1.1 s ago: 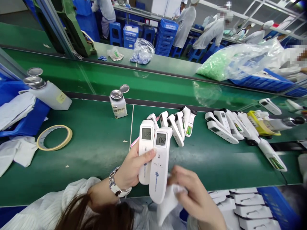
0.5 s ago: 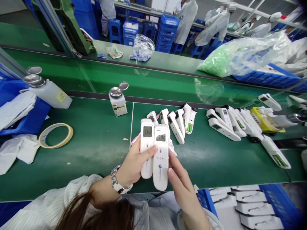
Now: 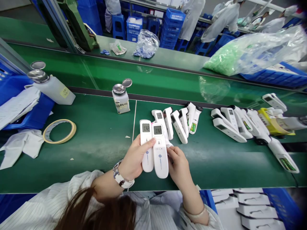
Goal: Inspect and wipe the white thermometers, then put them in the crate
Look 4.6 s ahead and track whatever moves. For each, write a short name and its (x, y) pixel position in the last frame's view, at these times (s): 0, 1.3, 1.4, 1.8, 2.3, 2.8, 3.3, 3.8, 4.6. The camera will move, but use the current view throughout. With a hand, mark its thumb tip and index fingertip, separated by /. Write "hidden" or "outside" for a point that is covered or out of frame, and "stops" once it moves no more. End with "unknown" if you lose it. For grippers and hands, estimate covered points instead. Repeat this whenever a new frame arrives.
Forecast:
white infrared thermometer: (146, 145) (141, 140) (141, 141) (141, 140) (148, 141) (152, 143) (154, 143) (148, 144) (151, 148)
white infrared thermometer: (160, 149) (155, 142) (155, 142) (155, 142) (164, 147) (168, 145) (166, 143) (157, 147) (166, 150)
white wiping cloth: (169, 146) (154, 175) (158, 172) (158, 172) (163, 170) (168, 167) (174, 164) stops
left hand: (156, 137)/(154, 133) (150, 133)/(147, 128) (151, 133)/(148, 127) (150, 132)/(147, 126) (158, 145)/(155, 135) (154, 140)/(158, 132) (160, 147)/(161, 135) (144, 132)/(164, 141) (152, 136)/(164, 135)
right hand: (166, 154)/(162, 147) (162, 179)/(154, 176) (167, 171)/(161, 167) (168, 170)/(160, 167) (176, 166)/(170, 156) (164, 164)/(162, 152) (160, 174)/(168, 157) (159, 174)/(159, 155) (164, 177)/(156, 160)

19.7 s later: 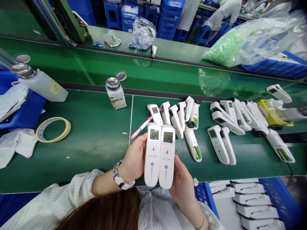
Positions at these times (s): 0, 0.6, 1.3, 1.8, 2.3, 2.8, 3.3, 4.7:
white infrared thermometer: (153, 155) (152, 153) (158, 150) (158, 149) (156, 149) (150, 147) (150, 140) (149, 145)
white infrared thermometer: hidden (166, 155) (167, 153) (168, 153) (165, 158) (158, 152) (157, 143) (157, 149)
white wiping cloth: hidden hidden hidden hidden hidden (168, 155) (149, 168) hidden
left hand: (151, 132)/(163, 131) (152, 133)/(160, 129) (161, 141)/(162, 129) (160, 140)/(158, 130) (167, 147)/(164, 134) (153, 133)/(159, 132) (149, 130)/(156, 126) (146, 129)/(163, 134)

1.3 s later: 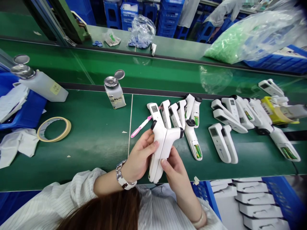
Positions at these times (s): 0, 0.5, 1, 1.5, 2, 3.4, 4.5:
white infrared thermometer: (156, 148) (156, 148) (155, 147) (149, 146) (149, 139) (147, 143) (149, 144)
white infrared thermometer: (166, 152) (166, 152) (163, 157) (157, 150) (155, 142) (155, 148) (158, 148)
white wiping cloth: hidden hidden hidden (168, 154) (148, 166) hidden (167, 159)
left hand: (159, 140)/(161, 127) (159, 139)/(157, 128) (166, 146)/(162, 133) (151, 132)/(158, 130) (148, 128)/(155, 125) (144, 128)/(162, 132) (145, 128)/(165, 132)
right hand: (162, 159)/(163, 145) (162, 158)/(162, 144) (160, 160)/(157, 152) (173, 154)/(170, 154) (152, 174)/(141, 166) (158, 165)/(156, 143) (168, 167)/(165, 146)

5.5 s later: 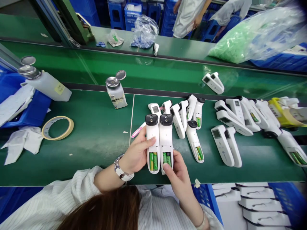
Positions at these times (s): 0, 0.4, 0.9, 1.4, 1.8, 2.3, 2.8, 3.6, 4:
white infrared thermometer: (153, 144) (153, 144) (157, 148) (151, 145) (151, 144) (154, 146) (156, 150) (150, 147) (149, 148)
white infrared thermometer: (166, 144) (167, 144) (171, 150) (173, 148) (171, 148) (172, 149) (170, 151) (155, 149) (157, 152)
white wiping cloth: hidden hidden hidden hidden hidden hidden hidden (157, 169) (173, 155)
left hand: (158, 137)/(157, 124) (158, 137)/(158, 124) (163, 144)/(161, 126) (144, 128)/(163, 134) (148, 129)/(159, 132) (153, 134)/(157, 130) (154, 139)/(162, 135) (153, 134)/(156, 131) (152, 132)/(156, 130)
right hand: (164, 162)/(166, 152) (166, 161)/(165, 150) (167, 160)/(166, 150) (182, 153)/(166, 157) (175, 160)/(167, 150) (176, 162)/(168, 150) (173, 160)/(164, 148) (167, 171)/(157, 167) (177, 159)/(172, 150)

